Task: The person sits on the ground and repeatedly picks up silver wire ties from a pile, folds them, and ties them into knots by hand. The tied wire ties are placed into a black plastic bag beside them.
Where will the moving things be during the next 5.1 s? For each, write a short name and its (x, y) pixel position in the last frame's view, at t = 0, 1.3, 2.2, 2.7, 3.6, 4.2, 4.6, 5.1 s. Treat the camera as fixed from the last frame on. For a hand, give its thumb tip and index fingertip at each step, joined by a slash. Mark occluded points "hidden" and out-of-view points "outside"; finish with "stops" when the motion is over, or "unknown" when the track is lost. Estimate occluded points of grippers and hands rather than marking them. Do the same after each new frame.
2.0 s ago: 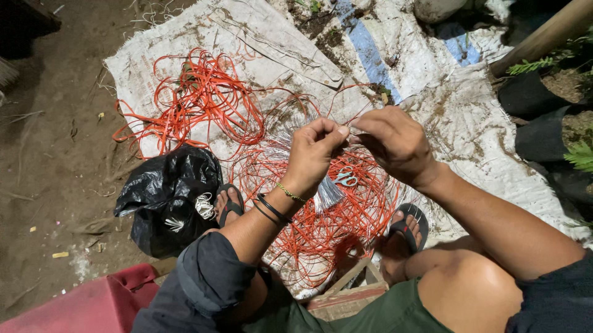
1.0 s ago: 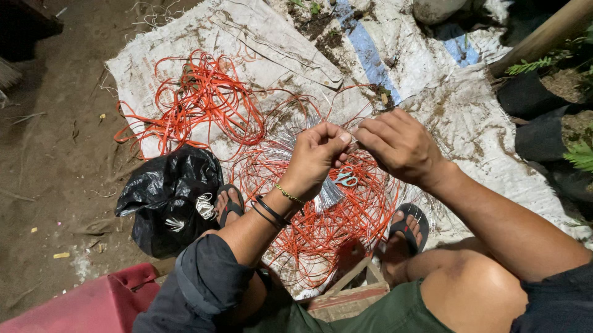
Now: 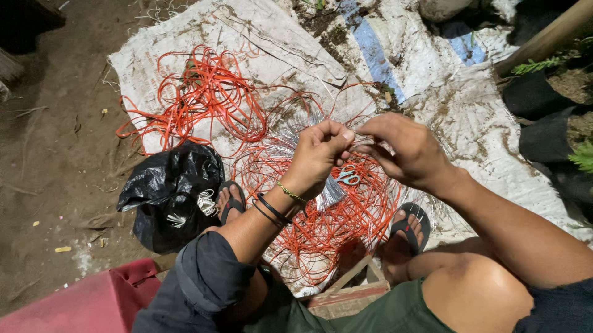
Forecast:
thin silver wire tie: (355, 135) (357, 139) (365, 132) (359, 125) (450, 92) (456, 94) (458, 103) hidden
left hand: (350, 134)/(350, 139) (351, 136)/(352, 143) (361, 137)/(365, 126) (355, 127)/(360, 133) (353, 176)/(353, 174) (344, 178)/(349, 172) (339, 185)/(346, 154) (322, 183)/(326, 161)
right hand: (367, 147)/(365, 131) (361, 145)/(361, 133) (369, 130)/(372, 128) (363, 127)/(353, 119) (454, 84)/(459, 87) (459, 85)/(462, 88) (476, 84)/(479, 83) (474, 111)/(480, 101)

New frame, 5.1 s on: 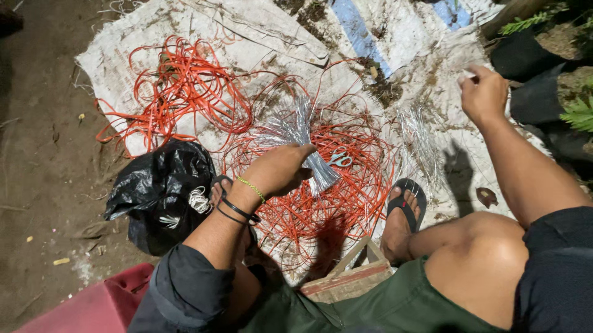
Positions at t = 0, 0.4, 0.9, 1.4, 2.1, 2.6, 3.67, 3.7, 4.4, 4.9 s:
thin silver wire tie: hidden hidden hidden (333, 141) (314, 113) (313, 107) (323, 136) (322, 137) (313, 138) (315, 98)
left hand: (310, 175)/(312, 151) (315, 170)/(312, 151) (310, 166)/(316, 147) (304, 122)/(299, 117) (274, 98)/(270, 102) (284, 103)/(281, 97) (323, 143)/(322, 148) (322, 144)/(321, 148) (319, 148)/(320, 141) (278, 137)/(279, 125)
right hand: (462, 79)/(467, 69) (367, 145)/(362, 141) (313, 196)/(308, 191) (350, 152)/(337, 150) (360, 129)/(353, 128) (341, 121)/(336, 107) (328, 145)/(321, 138) (327, 147)/(320, 140) (334, 144)/(311, 132) (379, 97)/(352, 82)

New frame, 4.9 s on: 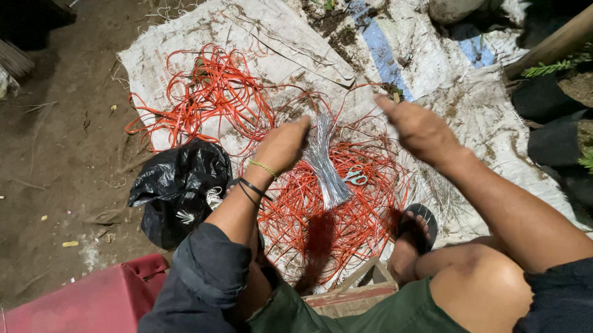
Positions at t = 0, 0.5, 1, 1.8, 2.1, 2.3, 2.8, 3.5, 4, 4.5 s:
thin silver wire tie: (343, 109) (357, 100) (334, 134) (332, 135) (343, 133) (349, 132) (370, 125) (367, 123) (362, 125) (362, 131)
left hand: (302, 141)/(305, 130) (324, 127)/(330, 103) (337, 149)/(344, 138) (330, 148)/(326, 151) (338, 133)/(339, 137) (344, 136)/(343, 137) (361, 127)/(360, 129) (361, 124)/(359, 130) (357, 130)/(355, 136) (359, 131)/(357, 135)
right hand: (404, 116)/(380, 99) (409, 115)/(384, 92) (357, 148)/(335, 130) (354, 148)/(332, 126) (360, 138)/(341, 121) (362, 142)/(351, 114) (385, 122)/(383, 100) (382, 117)/(380, 94) (372, 132)/(368, 118) (366, 134)/(366, 138)

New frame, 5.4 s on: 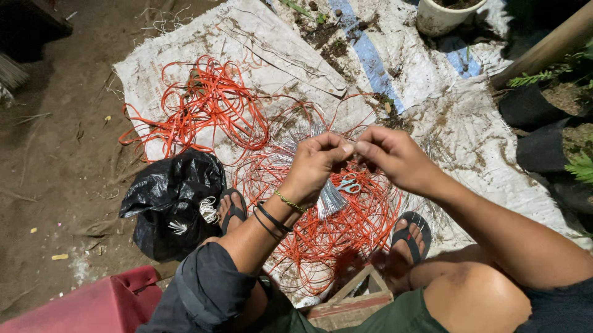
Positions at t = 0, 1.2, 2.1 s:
left hand: (350, 146)/(350, 151) (342, 150)/(344, 153) (347, 150)/(343, 141)

